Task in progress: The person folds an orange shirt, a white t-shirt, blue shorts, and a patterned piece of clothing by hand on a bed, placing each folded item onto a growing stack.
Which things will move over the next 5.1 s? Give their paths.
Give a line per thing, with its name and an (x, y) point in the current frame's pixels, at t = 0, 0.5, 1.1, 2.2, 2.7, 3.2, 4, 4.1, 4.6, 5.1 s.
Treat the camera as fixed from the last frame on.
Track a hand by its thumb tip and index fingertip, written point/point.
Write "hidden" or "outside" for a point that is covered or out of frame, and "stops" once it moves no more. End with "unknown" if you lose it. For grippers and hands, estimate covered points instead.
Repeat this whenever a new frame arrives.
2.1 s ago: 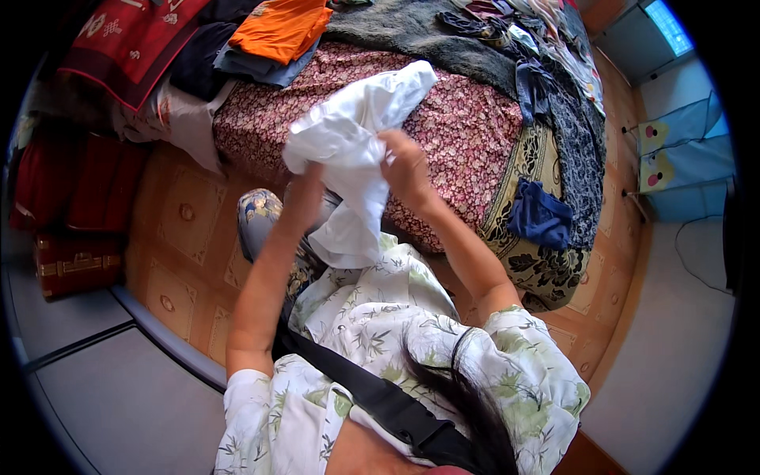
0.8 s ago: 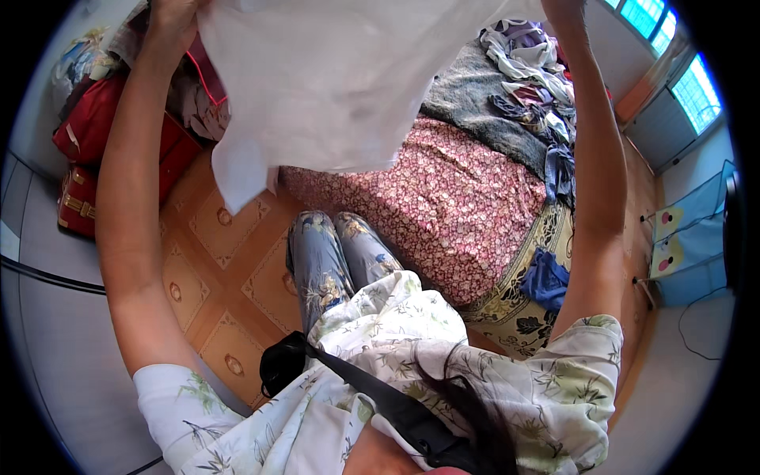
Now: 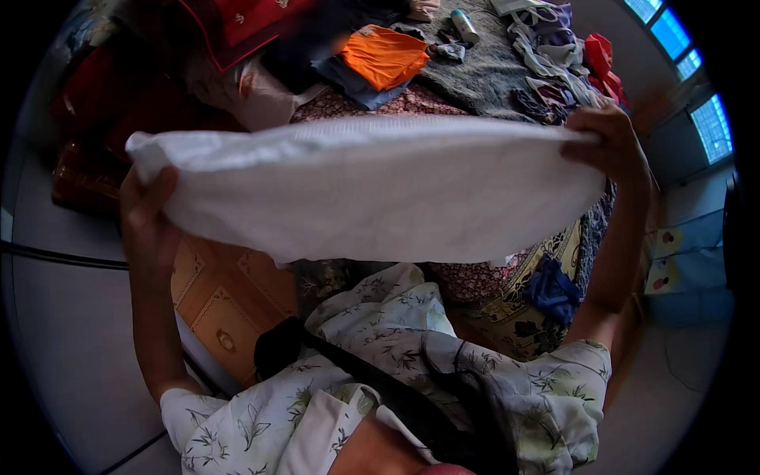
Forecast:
white t-shirt: (374, 190) (369, 153) (363, 152) (346, 163) (384, 100) (473, 94) (399, 168) (399, 171) (397, 186) (396, 184)
left hand: (175, 177)/(176, 145) (217, 89)/(219, 86) (193, 114)/(192, 118) (334, 12)/(340, 15) unknown
right hand: (564, 153)/(568, 139) (493, 77)/(496, 77) (498, 60)/(494, 62) (407, 59)/(395, 52) (509, 107)/(506, 105) (604, 86)/(618, 83) (437, 186)/(437, 187) (465, 181)/(466, 180) (463, 170)/(460, 165) (447, 148)/(443, 142)

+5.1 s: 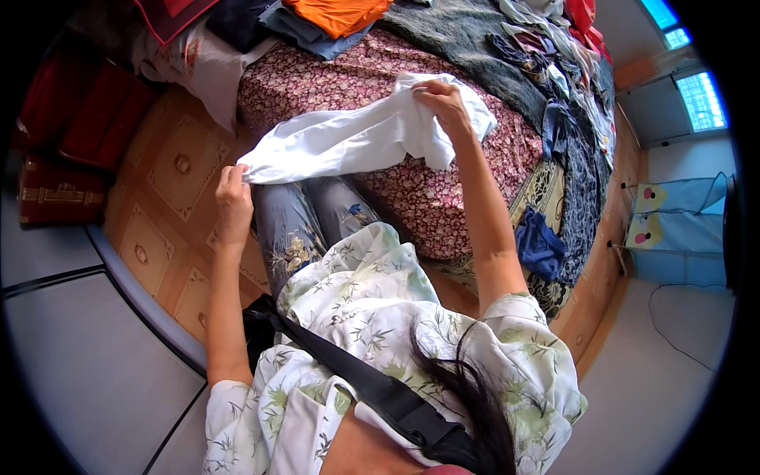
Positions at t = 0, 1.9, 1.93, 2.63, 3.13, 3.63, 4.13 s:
white t-shirt: (362, 137) (366, 153) (363, 153) (354, 162) (350, 157) (350, 154) (360, 150)
left hand: (239, 179)/(243, 168) (252, 277)/(245, 264) (248, 276)/(241, 264) (237, 185)/(237, 179) (234, 179)/(234, 176) (209, 184)/(215, 176) (214, 198)/(211, 188)
right hand: (418, 95)/(413, 89) (425, 229)/(432, 227) (425, 223)/(431, 221) (440, 83)/(447, 90) (402, 80)/(410, 65) (434, 52)/(436, 62) (437, 75)/(448, 84)

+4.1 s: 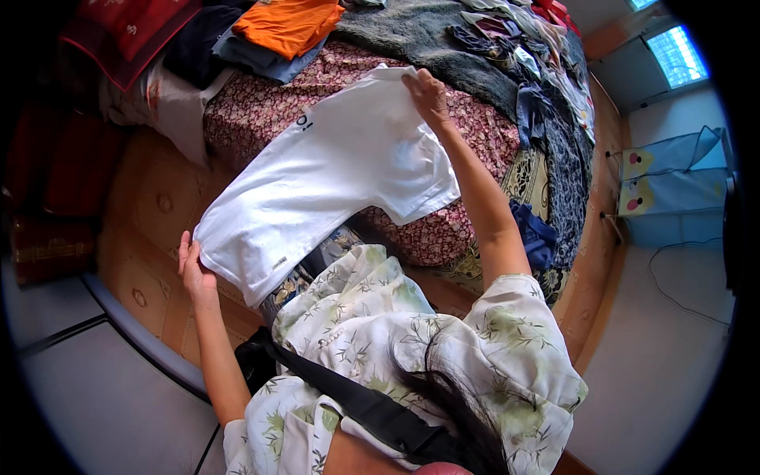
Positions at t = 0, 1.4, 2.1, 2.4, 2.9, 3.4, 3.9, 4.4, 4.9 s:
white t-shirt: (332, 170) (337, 174) (329, 172) (324, 174) (311, 170) (314, 175) (308, 183) (305, 183) (303, 187)
left hand: (197, 238)/(193, 229) (377, 209)/(398, 190) (381, 208)/(401, 189) (382, 206)/(395, 187) (363, 164)/(364, 166) (281, 200)/(263, 185) (209, 222)/(232, 216) (229, 209)/(231, 205) (200, 213)/(203, 214)
right hand: (401, 80)/(413, 87) (444, 180)/(451, 180) (406, 93)/(412, 72) (436, 135)/(420, 122) (428, 135)/(424, 139) (412, 139)/(422, 110) (327, 222)/(312, 186) (284, 281)/(259, 269) (280, 291)/(264, 283)

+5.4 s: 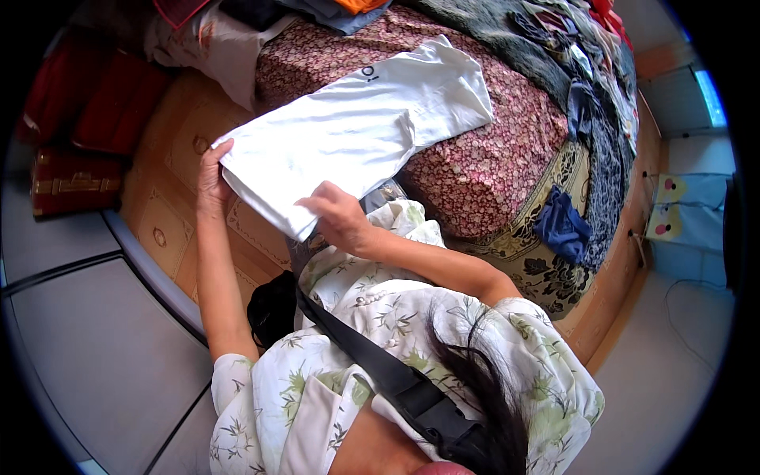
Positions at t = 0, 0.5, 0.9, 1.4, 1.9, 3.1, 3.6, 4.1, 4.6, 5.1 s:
white t-shirt: (356, 133) (397, 115) (399, 111) (416, 94) (448, 87) outside outside stops
gray-blue underwear: (581, 109) (581, 109) (581, 109) (581, 109) (581, 109) (581, 109) (581, 109) (585, 106) (583, 112) (525, 88)
left hand: (235, 141)/(242, 131) (328, 118)/(307, 96) (320, 109)/(315, 108) (332, 67)/(324, 43) (405, 98)/(399, 97) (392, 134)/(398, 136) (391, 137)/(395, 139) (391, 131)/(395, 136) (387, 125)/(396, 136) (407, 103)/(409, 100)
right hand: (319, 214)/(302, 203) (388, 173)/(378, 167) (400, 188)/(401, 158) (375, 155)/(390, 129) (465, 132)/(486, 133) outside (313, 32)/(315, 17) (568, 86)/(579, 82) (577, 83)/(584, 81) (543, 81)/(535, 79)

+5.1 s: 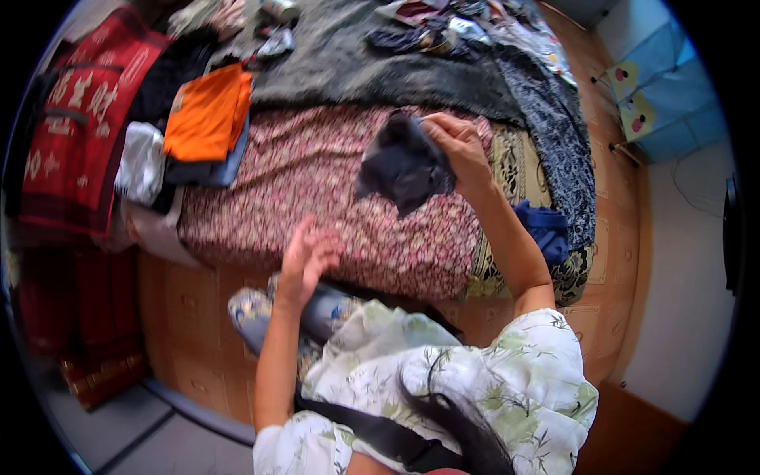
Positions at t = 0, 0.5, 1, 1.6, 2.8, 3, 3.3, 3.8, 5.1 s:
gray-blue underwear: (404, 164) (353, 324) (292, 342) (270, 290) (256, 271) (263, 257) (267, 295) (294, 381) (247, 209)
left hand: (305, 245)/(315, 220) (323, 280)/(328, 267) (230, 290)/(239, 279) (192, 268)/(187, 259) (167, 249)/(173, 232) (180, 244)/(180, 223) (193, 274)/(185, 267) (258, 256)/(278, 253) (217, 189)/(206, 176)
right hand: (428, 123)/(419, 124) (341, 291)/(329, 254) (337, 231)/(317, 228) (370, 134)/(357, 119) (358, 120)/(347, 117) (383, 96)/(371, 91) (404, 144)/(399, 131) (272, 266)/(287, 239) (293, 121)/(278, 109)

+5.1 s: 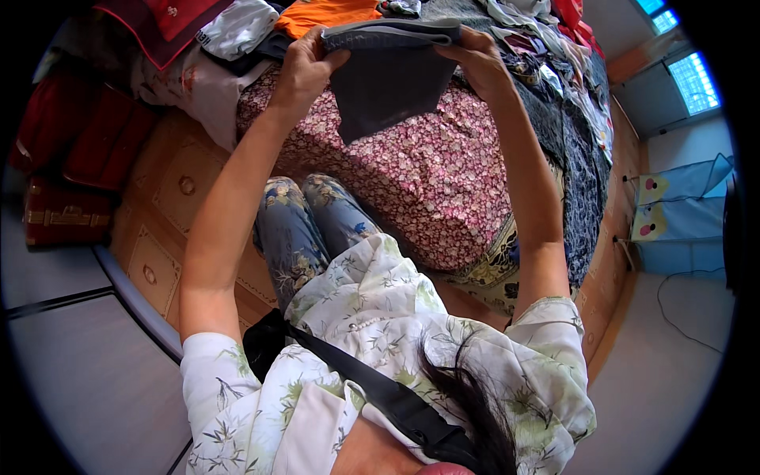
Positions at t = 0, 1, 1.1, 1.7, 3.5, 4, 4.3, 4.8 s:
gray-blue underwear: (389, 74) (404, 135) (402, 134) outside (244, 16) stops
navy blue shorts: (534, 252) (534, 252) (534, 252) hidden (536, 247) (529, 181) (349, 29) outside
left hand: (351, 56)/(349, 42) (343, 149)/(340, 149) (339, 152)/(339, 153) (329, 150)/(331, 154) (354, 177)/(357, 175) (354, 170)/(356, 167) (338, 141)/(338, 136) (348, 142)/(347, 138)
right hand: (437, 50)/(430, 37) (379, 168)/(373, 132) (381, 157)/(378, 129) outside (533, 244)/(545, 211) (537, 176)/(534, 157) (368, 18)/(358, 13) outside

